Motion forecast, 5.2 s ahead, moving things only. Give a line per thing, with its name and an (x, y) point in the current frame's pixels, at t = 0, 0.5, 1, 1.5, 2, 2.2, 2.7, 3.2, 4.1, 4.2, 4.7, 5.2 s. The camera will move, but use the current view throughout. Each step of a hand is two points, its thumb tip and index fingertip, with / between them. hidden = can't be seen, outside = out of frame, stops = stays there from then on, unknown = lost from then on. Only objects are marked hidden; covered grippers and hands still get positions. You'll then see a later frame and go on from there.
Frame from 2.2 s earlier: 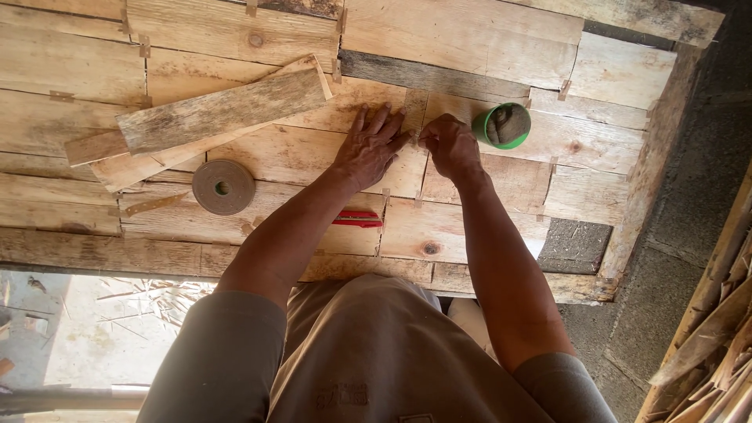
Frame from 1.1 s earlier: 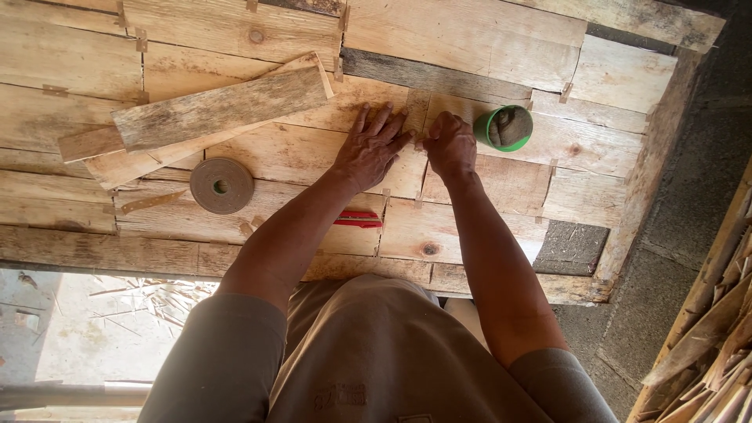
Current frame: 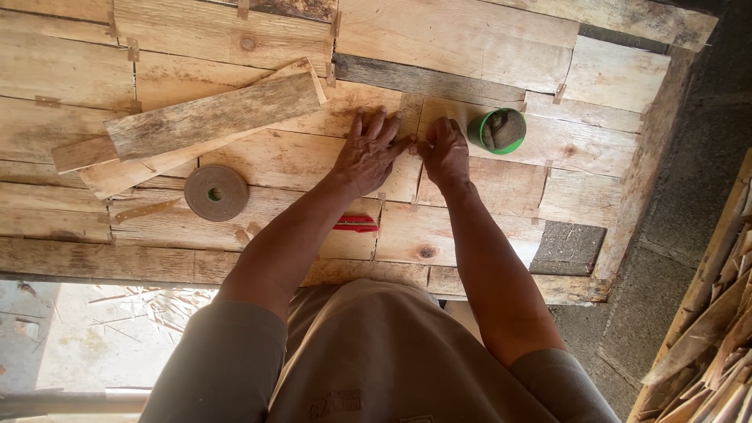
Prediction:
small brown tape piece: (414, 147) (410, 145) (412, 132) stops
small brown tape piece: (254, 228) (254, 228) (254, 228) (254, 228) (254, 228) (254, 228) (254, 228) (254, 228) (215, 230) (234, 230) (377, 217) (452, 195)
left hand: (391, 161)/(411, 137) (392, 162)/(412, 136) (398, 151)/(402, 119) (410, 152)/(402, 112) (386, 151)/(401, 119) (373, 144)/(396, 115) (237, 212)/(241, 209) (216, 247)/(215, 243) (210, 235)/(209, 232) (228, 238)/(229, 233) (368, 228)/(369, 219) (453, 201)/(453, 196)
right hand: (419, 144)/(431, 139) (408, 152)/(427, 140) (419, 130)/(435, 130) (408, 133)/(432, 132) (410, 157)/(431, 137) (413, 170)/(426, 144) (406, 192)/(407, 188) (287, 250)/(283, 239) (295, 265)/(291, 256) (299, 261)/(297, 250) (376, 225)/(375, 219) (463, 207)/(463, 204)

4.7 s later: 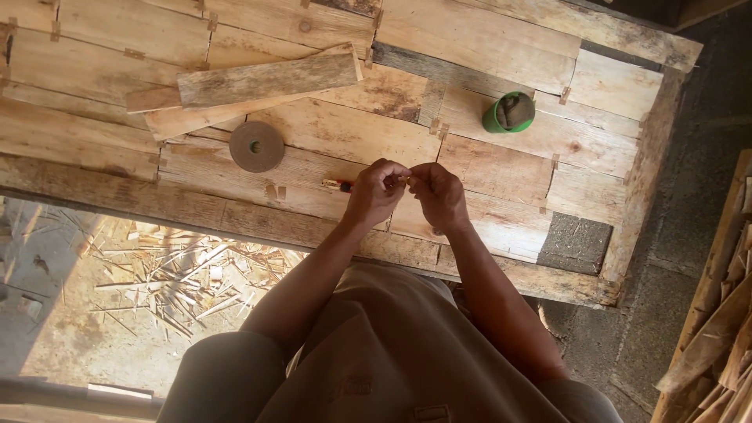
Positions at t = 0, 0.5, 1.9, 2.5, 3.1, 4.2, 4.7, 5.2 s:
small brown tape piece: (409, 179) (475, 163) (524, 99) (533, 99) (525, 96) (513, 101) (463, 114) (462, 115)
left hand: (404, 180)/(405, 172) (478, 159)/(478, 156) (533, 84)/(508, 81) (538, 90)/(530, 69) (528, 89)/(516, 71) (513, 98)/(506, 87) (463, 109)/(454, 99) (435, 87)/(437, 61)
right hand: (410, 178)/(409, 174) (486, 165)/(486, 164) (541, 95)/(560, 93) (549, 97)/(567, 92) (558, 96)/(572, 88) (535, 93)/(537, 95) (477, 107)/(477, 110) (472, 107)/(472, 109)

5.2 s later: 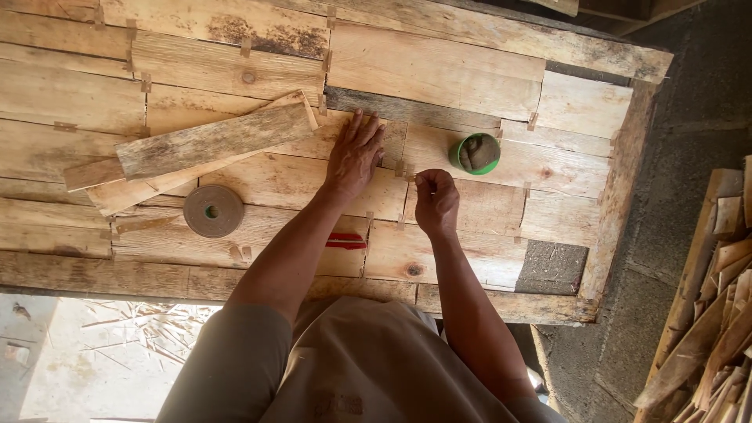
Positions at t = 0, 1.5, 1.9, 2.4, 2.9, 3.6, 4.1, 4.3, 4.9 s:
small brown tape piece: (414, 177) (393, 113) stops
left hand: (382, 151)/(383, 125) (388, 148)/(389, 115) (388, 149)/(387, 114) (388, 148)/(389, 114) (390, 150)/(380, 108) (389, 147)/(386, 112) (389, 148)/(387, 112) (390, 146)/(383, 107) (390, 148)/(381, 107)
right hand: (420, 176)/(421, 178) (399, 103)/(400, 105) (391, 104)/(405, 101) (386, 108)/(407, 103) (395, 111)/(408, 101) (391, 105)/(407, 98) (390, 105)/(408, 96) (395, 107)/(408, 99) (390, 116)/(406, 98)

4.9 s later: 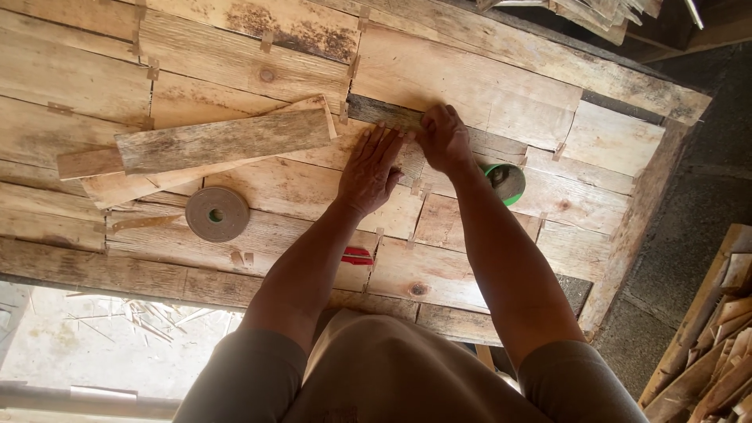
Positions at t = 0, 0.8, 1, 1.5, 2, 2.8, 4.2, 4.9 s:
small brown tape piece: (236, 257) (236, 257) (236, 257) (236, 257) (236, 257) (236, 257) (259, 273) (433, 258)
left hand: (405, 174)/(402, 132) (402, 174)/(399, 132) (396, 172)/(398, 133) (346, 195)/(347, 183) (245, 310)/(246, 310) (207, 296)/(208, 292) (274, 267)/(270, 266) (431, 260)/(431, 254)
right hand: (408, 140)/(428, 123) (408, 156)/(426, 135) (417, 189)/(421, 187) (439, 306)/(437, 303) (406, 278)/(421, 260) (385, 253)/(402, 223) (389, 280)/(391, 265) (441, 267)/(443, 262)

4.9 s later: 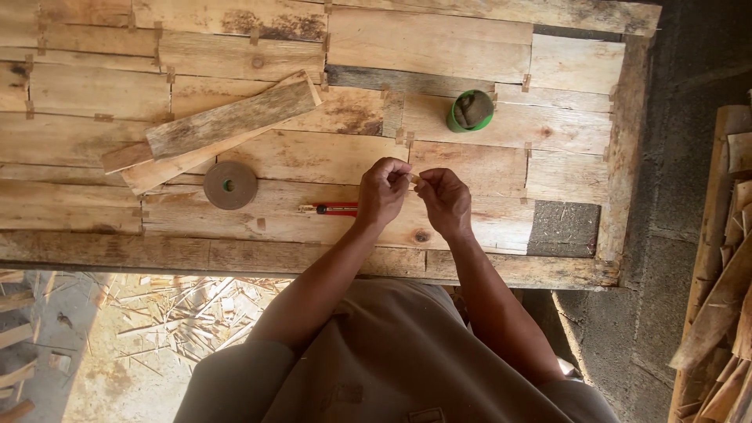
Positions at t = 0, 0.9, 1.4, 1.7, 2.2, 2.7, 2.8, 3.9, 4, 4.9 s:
small brown tape piece: (415, 180) (481, 99) (483, 105) (480, 114) (493, 99) (490, 97) (485, 97) (429, 136) (416, 138) (372, 120)
left hand: (408, 174)/(408, 170) (465, 101)/(460, 85) (480, 94)/(461, 85) (481, 95)/(462, 85) (483, 87)/(476, 63) (478, 95)/(470, 77) (478, 95)/(467, 80) (425, 135)/(413, 127) (411, 140)/(400, 133) (379, 171)/(361, 144)
right hand: (420, 181)/(422, 177) (488, 102)/(506, 96) (487, 103)/(505, 98) (492, 107)/(509, 107) (498, 102)/(515, 93) (503, 100)/(516, 90) (506, 100)/(517, 90) (436, 135)/(436, 141) (421, 139)/(422, 145) (375, 119)/(380, 118)

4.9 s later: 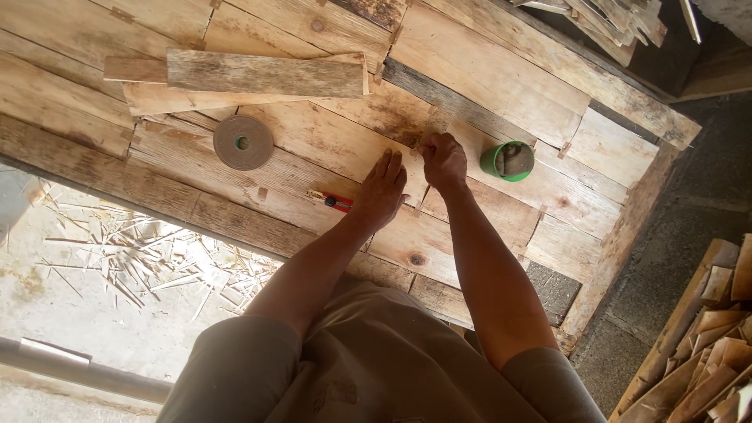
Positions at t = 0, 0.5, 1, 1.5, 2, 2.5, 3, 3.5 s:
left hand: (409, 197)/(401, 166) (412, 195)/(414, 157) (415, 192)/(412, 158) (416, 192)/(412, 158) (416, 193)/(411, 157) (416, 195)/(411, 157) (409, 185)/(402, 152) (385, 169)/(379, 141)
right hand: (421, 146)/(425, 146) (418, 142)/(421, 142) (420, 140)/(426, 137) (412, 138)/(432, 136) (414, 131)/(434, 133) (410, 140)/(435, 130) (411, 144)/(439, 130) (434, 149)/(440, 141)

